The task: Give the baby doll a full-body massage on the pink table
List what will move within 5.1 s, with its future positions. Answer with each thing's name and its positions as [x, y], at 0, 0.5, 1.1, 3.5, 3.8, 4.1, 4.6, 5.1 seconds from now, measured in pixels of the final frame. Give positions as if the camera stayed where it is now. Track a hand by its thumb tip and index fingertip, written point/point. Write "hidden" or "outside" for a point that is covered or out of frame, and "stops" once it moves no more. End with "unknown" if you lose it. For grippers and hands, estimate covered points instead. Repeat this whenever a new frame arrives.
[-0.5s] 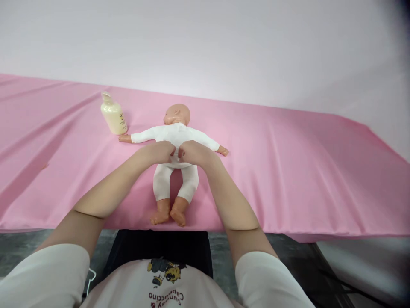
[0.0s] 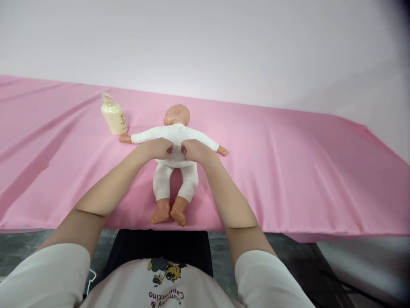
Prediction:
right hand: [189, 154]/[181, 154] [189, 149]/[181, 151] [189, 145]/[183, 148] unknown

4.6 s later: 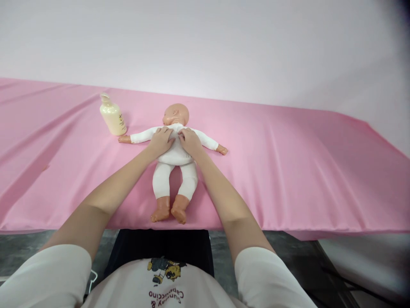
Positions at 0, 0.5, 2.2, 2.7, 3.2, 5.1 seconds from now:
left hand: [173, 139]/[174, 133] [173, 138]/[173, 131] [169, 133]/[171, 130] [162, 132]/[164, 133] [161, 134]/[160, 140] [175, 139]/[176, 131]

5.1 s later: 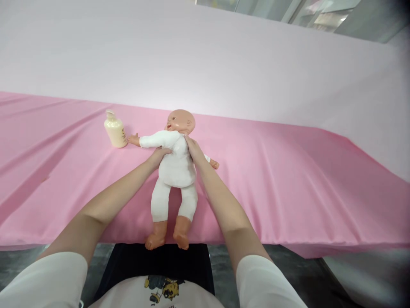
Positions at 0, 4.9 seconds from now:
left hand: [174, 151]/[175, 144] [169, 152]/[168, 150]
right hand: [185, 133]/[179, 137] [192, 155]/[188, 161]

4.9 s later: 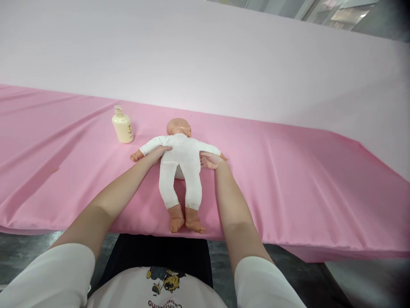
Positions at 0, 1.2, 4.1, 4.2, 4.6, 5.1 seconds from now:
left hand: [173, 148]/[172, 147] [166, 139]/[170, 143] [175, 126]/[171, 120] stops
right hand: [196, 153]/[192, 159] [205, 139]/[201, 138] [182, 128]/[184, 124] unknown

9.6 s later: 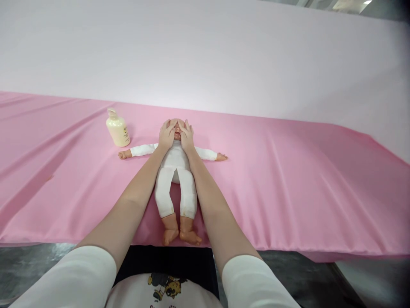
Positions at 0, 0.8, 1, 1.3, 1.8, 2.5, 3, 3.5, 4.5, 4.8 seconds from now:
left hand: [176, 126]/[177, 121] [174, 126]/[173, 120] [173, 126]/[171, 120] [174, 126]/[176, 123] [173, 127]/[171, 120] [167, 124]/[171, 120] [170, 124]/[169, 122] stops
right hand: [180, 129]/[176, 121] [179, 128]/[182, 121] [179, 128]/[184, 122] [179, 128]/[178, 122] [180, 128]/[182, 121] [185, 125]/[186, 122] stops

